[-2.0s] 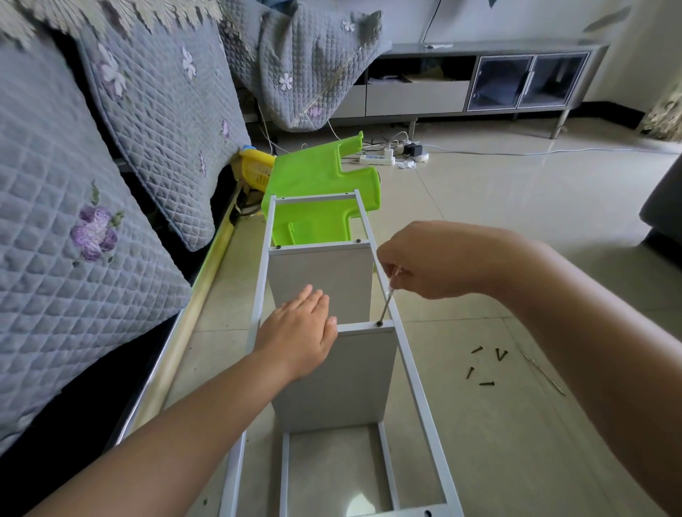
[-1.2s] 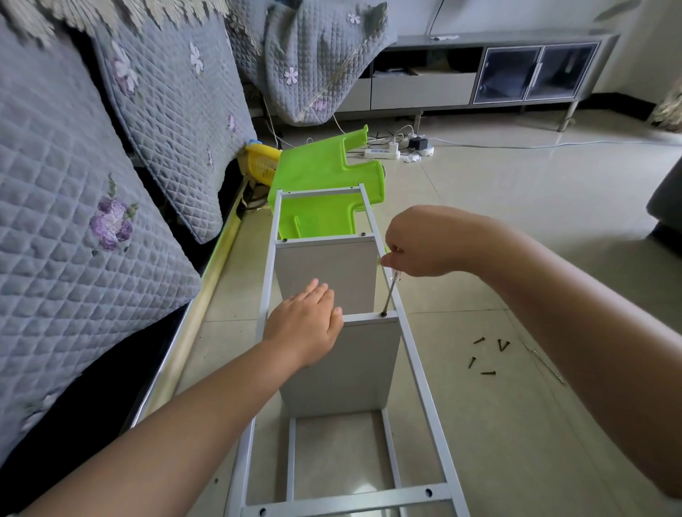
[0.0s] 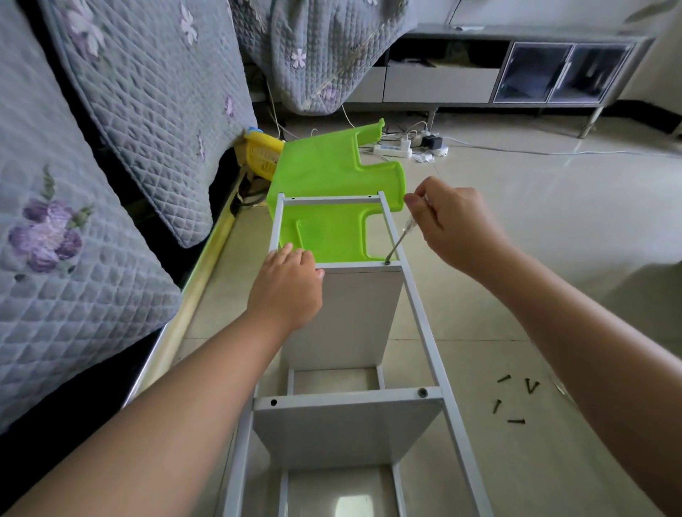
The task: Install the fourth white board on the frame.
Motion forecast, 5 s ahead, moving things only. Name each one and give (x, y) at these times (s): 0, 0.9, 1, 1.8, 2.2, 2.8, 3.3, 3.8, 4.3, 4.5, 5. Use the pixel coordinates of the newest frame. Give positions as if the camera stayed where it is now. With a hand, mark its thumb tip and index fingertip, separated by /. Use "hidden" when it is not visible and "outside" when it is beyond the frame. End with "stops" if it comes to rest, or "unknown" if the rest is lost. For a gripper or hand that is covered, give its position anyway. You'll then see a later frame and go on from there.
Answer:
clear-handled screwdriver: (410, 225) (410, 226) (409, 226) (397, 227) (414, 216) (396, 217) (393, 214) (390, 219) (399, 206) (340, 228) (293, 227)
left hand: (316, 264)/(306, 248) (318, 267)/(305, 246) (318, 268)/(305, 245) (316, 266)/(304, 243) (317, 266)/(305, 243) (317, 263)/(307, 245) (317, 262)/(307, 248) (317, 263)/(307, 245) (276, 257)/(274, 247) (267, 268)/(268, 250) (267, 268)/(269, 244)
right hand: (405, 186)/(413, 198) (403, 194)/(409, 207) (398, 194)/(406, 205) (391, 196)/(412, 210) (428, 206)/(420, 210) (389, 197)/(414, 201) (387, 194)/(410, 210) (379, 195)/(389, 208) (395, 174)/(415, 194) (333, 204)/(336, 206) (282, 205)/(286, 210)

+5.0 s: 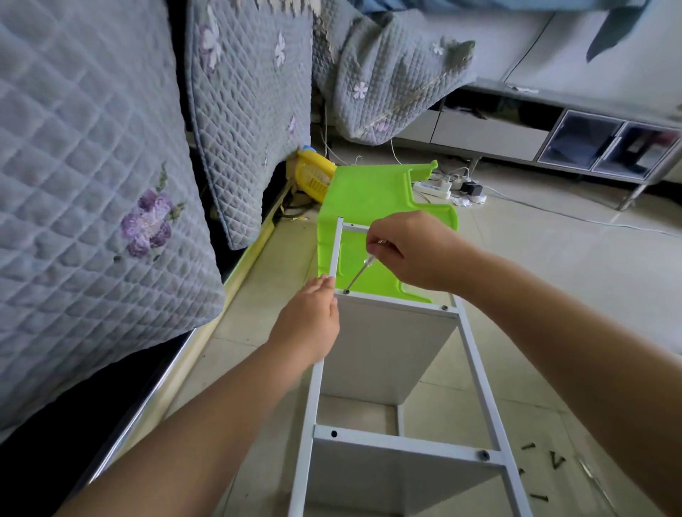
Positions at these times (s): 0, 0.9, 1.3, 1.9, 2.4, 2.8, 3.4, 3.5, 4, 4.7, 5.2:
clear-handled screwdriver: (370, 259) (366, 258) (364, 261) (363, 268) (368, 263) (481, 277) (508, 507) (503, 515) outside stops
black screw: (539, 497) (539, 497) (539, 497) (539, 497) (539, 497) (539, 497) (539, 497) (539, 497) (536, 495) (522, 383) (391, 376)
left hand: (328, 291)/(330, 267) (326, 295)/(329, 269) (325, 298)/(329, 272) (323, 301)/(327, 277) (322, 300)/(327, 278) (337, 294)/(332, 281) (511, 355)/(488, 333) (508, 352)/(485, 328) (498, 346)/(483, 328) (478, 347)/(463, 325) (332, 355)/(335, 326)
right hand: (366, 237)/(364, 241) (362, 236)/(371, 240) (352, 230)/(368, 236) (358, 234)/(369, 249) (365, 233)/(386, 249) (496, 265)/(490, 287) (524, 515)/outside outside (550, 499)/(543, 493) (537, 389)/(531, 384) (404, 360)/(382, 355)

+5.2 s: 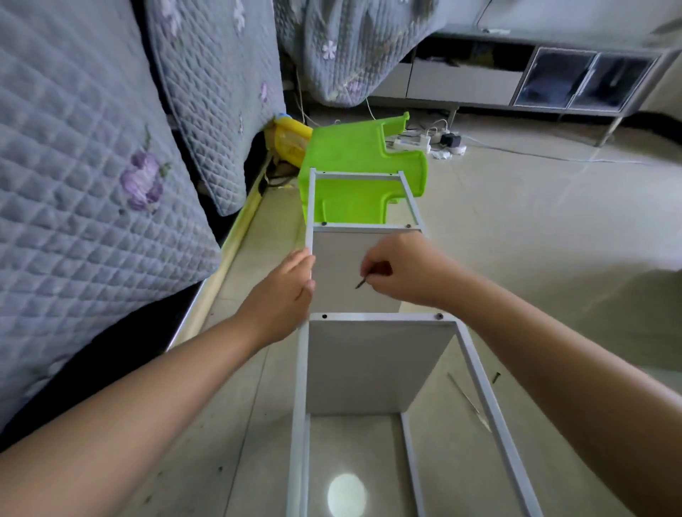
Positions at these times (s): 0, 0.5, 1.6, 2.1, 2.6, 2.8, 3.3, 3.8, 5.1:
clear-handled screwdriver: (474, 407) (474, 407) (474, 407) (474, 407) (474, 407) (474, 407) (477, 414) (479, 421) (382, 255)
black screw: (361, 282) (329, 301) (321, 313) (320, 314) (318, 315) (319, 314) (321, 311) stops
left hand: (312, 272)/(315, 254) (302, 276)/(308, 251) (297, 278)/(307, 249) (298, 278)/(308, 250) (297, 278)/(307, 250) (296, 277)/(307, 251) (388, 271)/(390, 245) (446, 310)/(447, 273) (314, 272)/(317, 247)
right hand: (368, 265)/(352, 266) (337, 311)/(326, 310) (312, 301)/(309, 304) (302, 307)/(322, 308) (305, 303)/(316, 302) (300, 302)/(326, 311) (484, 311)/(487, 324) (485, 448)/(483, 442) (406, 226)/(392, 231)

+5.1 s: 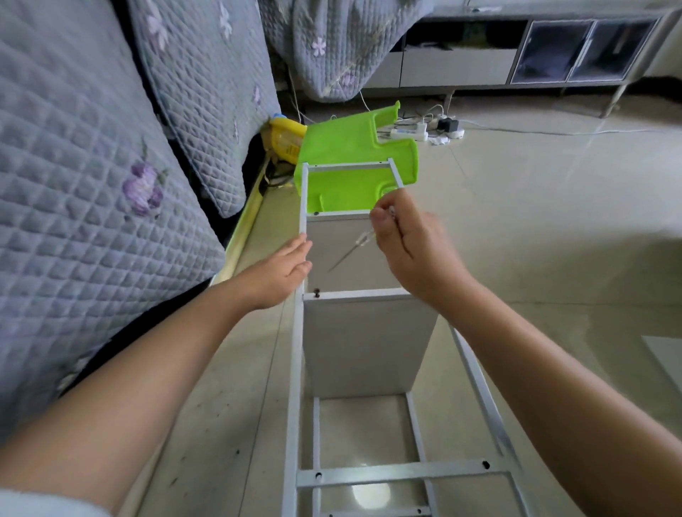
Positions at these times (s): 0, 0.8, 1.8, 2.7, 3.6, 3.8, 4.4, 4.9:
clear-handled screwdriver: (363, 239) (326, 256) (320, 257) (315, 253) (324, 261) (323, 262) (321, 271) (324, 265)
right hand: (375, 208)/(370, 215) (324, 224)/(329, 231) (286, 232)/(344, 244) (293, 216)/(340, 230) (318, 239)/(319, 242) (294, 238)/(354, 243) (287, 252)/(349, 245) (304, 245)/(338, 242)

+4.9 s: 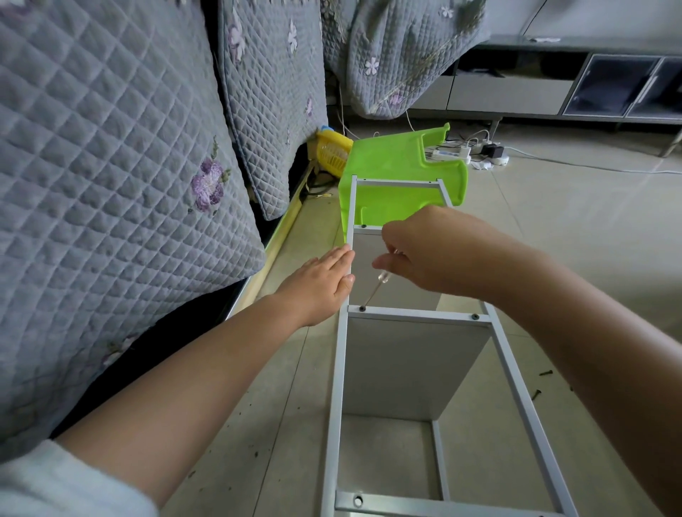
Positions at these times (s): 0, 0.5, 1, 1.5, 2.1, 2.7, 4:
clear-handled screwdriver: (384, 277) (375, 276) (375, 268) (379, 273) (390, 277) (375, 280) (365, 302)
left hand: (348, 273)/(352, 246) (347, 276)/(346, 260) (346, 273)/(351, 248) (347, 270)/(351, 248) (347, 274)/(349, 249) (348, 275)/(353, 251) (346, 277)/(352, 256)
right hand: (366, 255)/(399, 256) (367, 254)/(370, 257) (375, 250)/(372, 248) (368, 239)/(381, 249) (392, 253)/(401, 260) (374, 251)/(400, 272) (368, 269)/(391, 287)

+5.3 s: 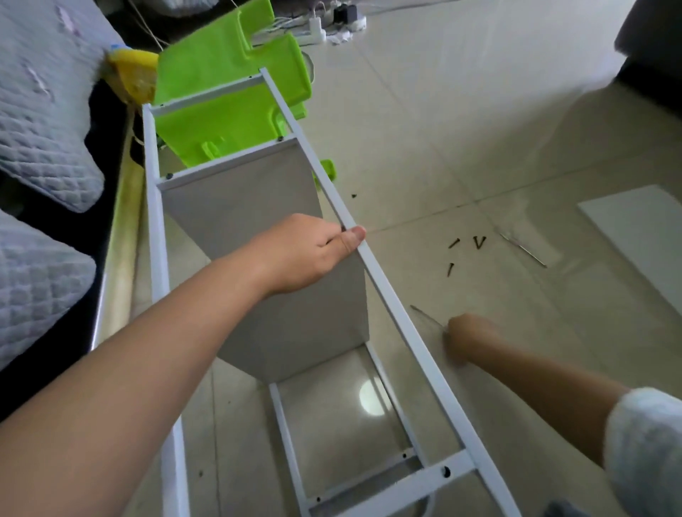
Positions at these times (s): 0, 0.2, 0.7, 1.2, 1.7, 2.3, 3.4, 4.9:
white metal shelf frame with boards: (296, 309) (305, 294) (302, 308) (291, 317) (239, 326) (291, 360) (299, 371) (297, 373)
left hand: (363, 224)/(321, 259) (363, 210)/(339, 243) (345, 229)/(344, 228) (333, 240)/(328, 241) (261, 234)/(244, 237) (176, 307)/(144, 296) (233, 382)/(193, 343) (153, 400)/(172, 387)
right hand: (460, 349)/(457, 338) (447, 321)/(442, 313) (367, 339)/(361, 335) (356, 349)/(355, 338) (354, 336)/(346, 337) (413, 301)/(408, 294) (392, 329)/(396, 320) (406, 334)/(394, 331)

